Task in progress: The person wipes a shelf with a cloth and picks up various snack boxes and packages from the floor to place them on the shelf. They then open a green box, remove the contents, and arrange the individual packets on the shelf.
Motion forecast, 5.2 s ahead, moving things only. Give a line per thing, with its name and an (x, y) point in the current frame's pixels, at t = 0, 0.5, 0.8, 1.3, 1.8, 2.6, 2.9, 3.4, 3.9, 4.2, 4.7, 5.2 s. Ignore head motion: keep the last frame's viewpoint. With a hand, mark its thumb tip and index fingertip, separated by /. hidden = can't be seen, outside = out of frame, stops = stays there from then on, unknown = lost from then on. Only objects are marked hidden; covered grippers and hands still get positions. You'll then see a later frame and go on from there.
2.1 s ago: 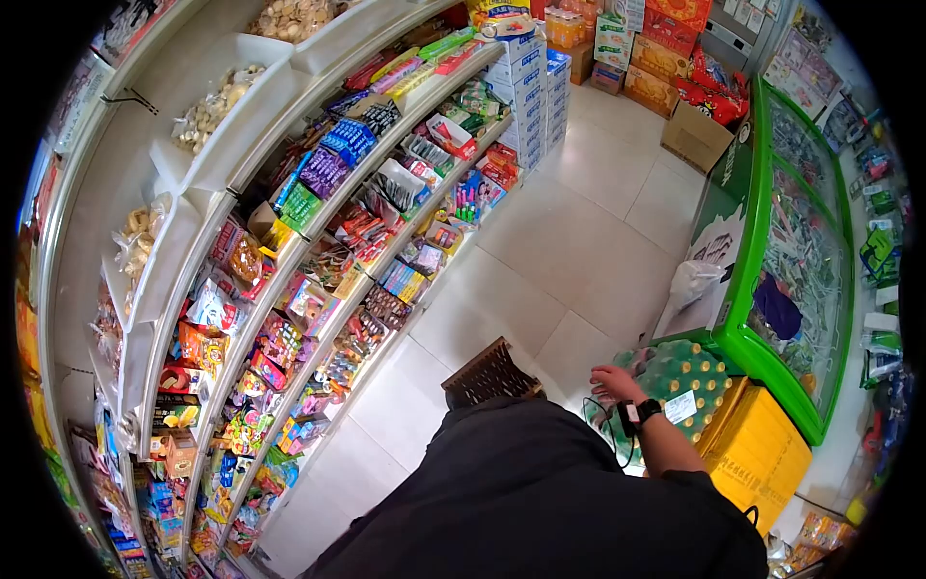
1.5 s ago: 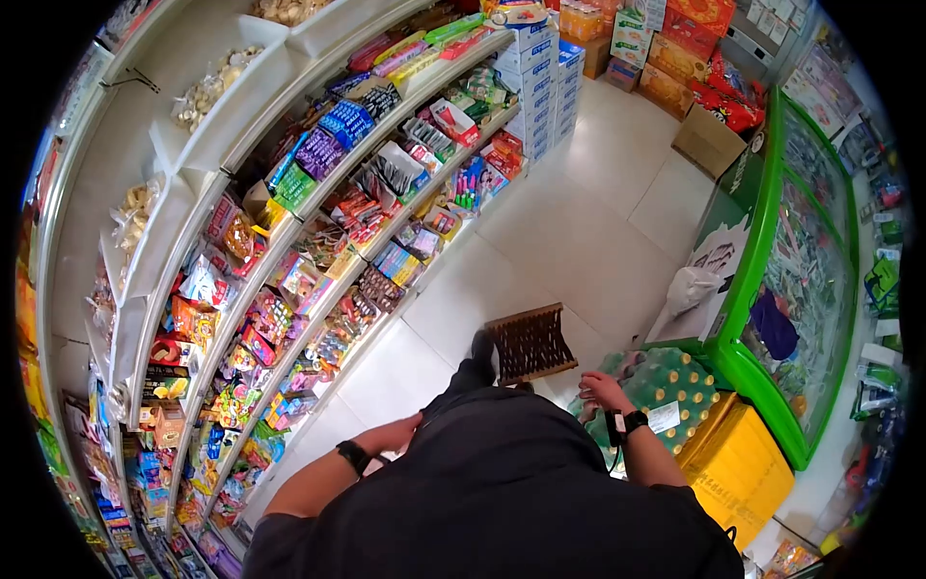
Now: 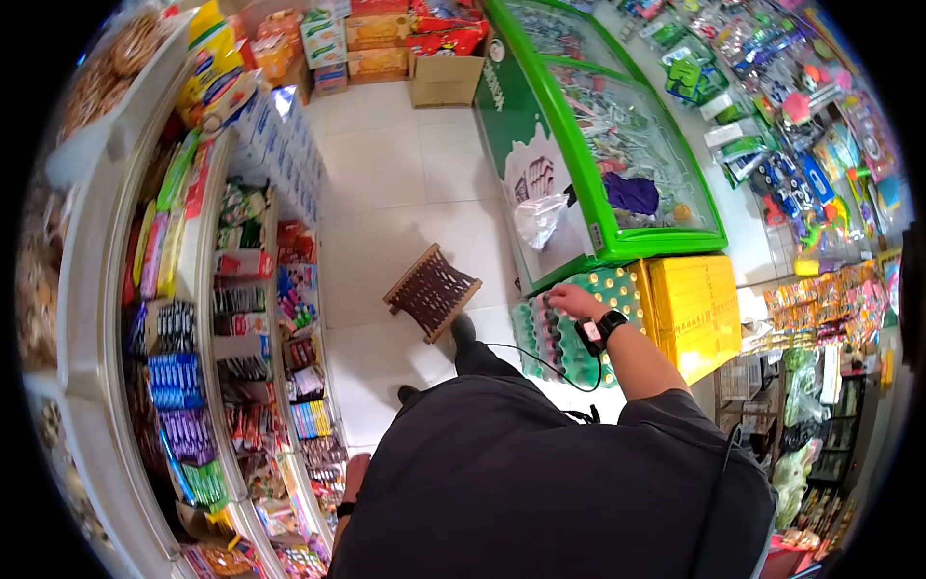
wooden folding stool: (433, 292) (433, 292) (433, 292) (433, 292) (433, 292) (433, 292) (433, 292) (433, 281) (400, 280) stops
purple cloth: (631, 194) (631, 189) (628, 202) (642, 164) (460, 121) (376, 191) (383, 202) (364, 212) (327, 214) (327, 199) (361, 120) (333, 227)
left hand: (372, 454)/(370, 454) (355, 406)/(351, 409) (371, 355)/(373, 365) (377, 343)/(379, 350) (376, 309)/(382, 323) (443, 287)/(429, 292) (434, 278)/(433, 280) (408, 286)/(404, 292) (403, 277)/(400, 278) (323, 267)/(317, 268) (354, 294)/(356, 284) (325, 239)/(324, 233)
right hand: (549, 299)/(548, 293) (622, 190)/(630, 184) (620, 201)/(632, 188) (648, 149)/(642, 146) (457, 103)/(447, 104) (376, 175)/(372, 182) (381, 187)/(379, 191) (360, 201)/(357, 205) (327, 203)/(321, 209) (325, 192)/(319, 199) (372, 123)/(364, 126) (332, 204)/(318, 212)

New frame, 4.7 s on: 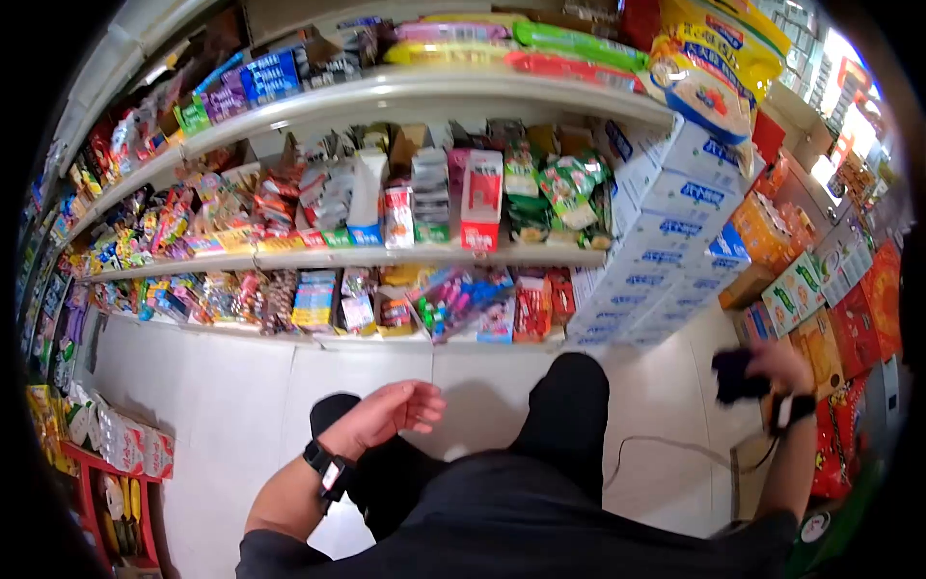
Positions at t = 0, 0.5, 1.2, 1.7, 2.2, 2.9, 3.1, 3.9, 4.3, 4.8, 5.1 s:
purple cloth: (739, 375) (546, 354) (485, 375) (457, 373) (455, 379) (467, 371) (466, 371) (474, 377) (475, 404) (456, 403) (427, 393)
display box of colorful candy sticks: (449, 301) (449, 301) (449, 301) (449, 301) (449, 301) (450, 319) (452, 320) (455, 318) (452, 340) (430, 406) (404, 387)
left hand: (410, 387)/(436, 395) (518, 339)/(538, 341) (492, 354)/(500, 364) (462, 365)/(461, 376) (457, 374)/(449, 389) (469, 369)/(462, 385) (469, 369)/(462, 383) (473, 381)/(470, 388) (468, 414)/(469, 415) (449, 409)/(449, 409) (430, 397)/(431, 393)
right hand: (736, 396)/(728, 385) (587, 345)/(571, 323) (534, 360)/(523, 344) (467, 297)/(469, 293) (477, 334)/(479, 336) (468, 324)/(464, 330) (465, 324)/(463, 331) (474, 324)/(465, 325) (471, 359)/(463, 364) (455, 405)/(455, 406) (430, 388)/(431, 392)

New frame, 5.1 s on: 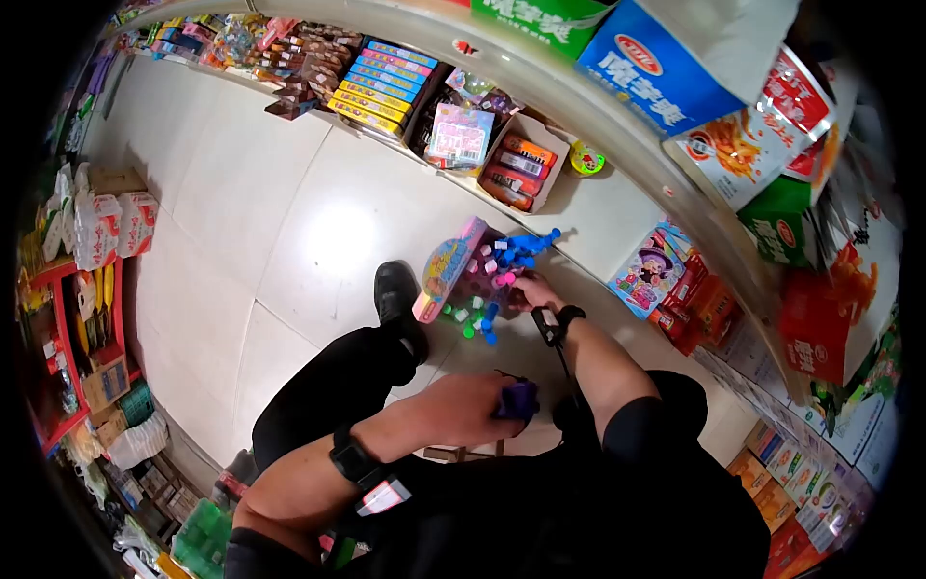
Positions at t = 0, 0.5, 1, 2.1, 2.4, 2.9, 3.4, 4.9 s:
purple cloth: (515, 400) (524, 401) (580, 440) (554, 480) (556, 472) (549, 475) (545, 473) (545, 464)
orange-red snack tray box: (689, 304) (689, 304) (689, 304) (693, 306) (691, 304) (630, 355) (591, 363) (592, 361)
left hand: (518, 431)/(520, 390) (525, 429)/(525, 387) (567, 459)/(573, 426) (542, 493)/(548, 467) (542, 484)/(546, 464) (534, 485)/(542, 462) (532, 488)/(536, 462) (535, 480)/(537, 455)
right hand: (508, 274)/(504, 277) (496, 267)/(498, 265) (629, 305)/(623, 300) (694, 341)/(691, 337) (691, 331)/(690, 327) (629, 386)/(625, 378) (598, 387)/(600, 379) (675, 309)/(704, 294)

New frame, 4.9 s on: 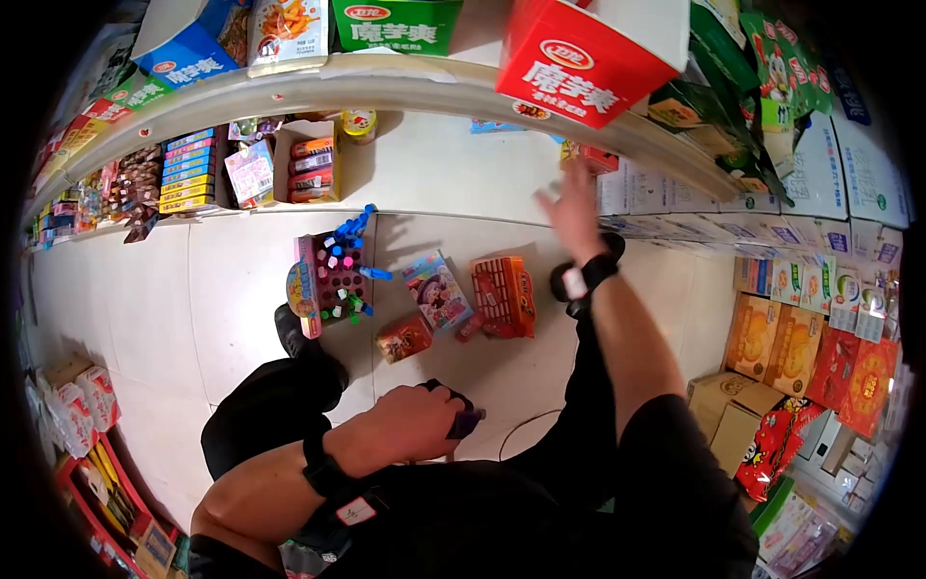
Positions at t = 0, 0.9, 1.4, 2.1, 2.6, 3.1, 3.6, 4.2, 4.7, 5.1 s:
purple cloth: (462, 415) (462, 419) (421, 381) (398, 360) (413, 382) (425, 403) (419, 402) (415, 350) (421, 379) (416, 371)
small red and yellow snack box: (589, 155) (461, 327) (443, 321) stops
pair of flat cartoon boxes: (495, 126) (495, 126) (495, 126) (495, 126) (432, 139) (449, 193) (384, 320) stops
left hand: (456, 438)/(451, 411) (454, 442)/(452, 413) (430, 430)/(425, 396) (406, 401)/(401, 371) (417, 415)/(412, 390) (423, 437)/(421, 405) (420, 436)/(415, 407) (414, 383)/(413, 360) (421, 411)/(417, 383) (419, 405)/(416, 379)
right hand: (533, 195)/(555, 163) (465, 319)/(458, 281) (538, 116)/(547, 100) (479, 101)/(486, 69) (431, 146)/(435, 93) (442, 176)/(460, 132) (515, 169)/(525, 153) (575, 122)/(572, 110) unknown

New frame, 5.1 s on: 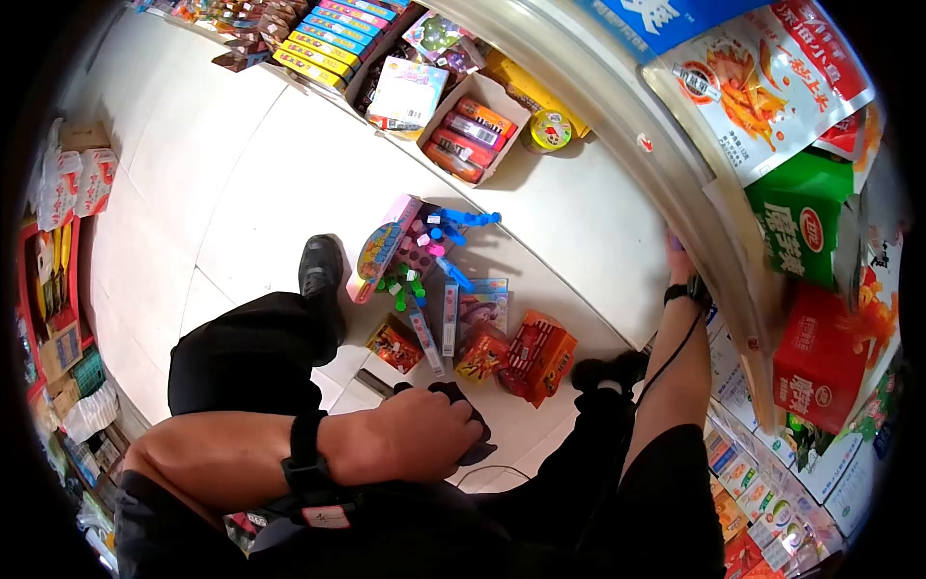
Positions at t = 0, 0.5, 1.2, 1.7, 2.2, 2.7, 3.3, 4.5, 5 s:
purple cloth: (466, 424) (463, 472) (483, 427) (637, 427) (651, 293) (590, 215) (621, 134) (608, 128) (611, 140)
stack of purple cartoon boxes: hidden (535, 333) (506, 282) stops
left hand: (453, 459)/(461, 430) (438, 483)/(451, 457) (498, 465)/(500, 437) (425, 517)/(450, 480) (466, 534)/(500, 497) (409, 497)/(422, 454) (422, 453)/(413, 402) (454, 451)/(458, 397) (479, 452)/(491, 399)

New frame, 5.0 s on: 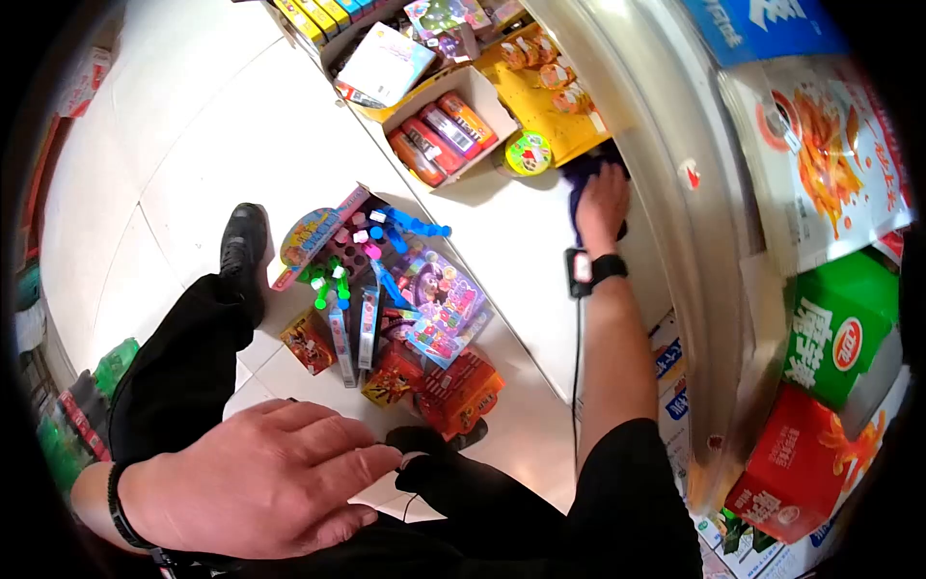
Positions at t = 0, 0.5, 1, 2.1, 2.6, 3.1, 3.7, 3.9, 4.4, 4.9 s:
purple cloth: (593, 181) (641, 284) (607, 238) (627, 212) (664, 289) (591, 358) (515, 237) (576, 291) (560, 439) outside
left hand: (367, 511)/(390, 453) (352, 502)/(373, 449) (342, 538)/(362, 490) (297, 521)/(306, 469) (304, 504)/(319, 454) (332, 524)/(355, 480) (307, 479)/(326, 441) (299, 461)/(320, 420) (273, 433)/(286, 393) (319, 574)/(350, 541)
right hand: (585, 174)/(599, 156) (653, 247)/(661, 240) (593, 239)/(607, 235) (608, 206)/(624, 192) (666, 291)/(674, 290) (581, 362)/(602, 358) (487, 237)/(516, 213) (533, 304)/(557, 282) (577, 422)/(578, 412) outside

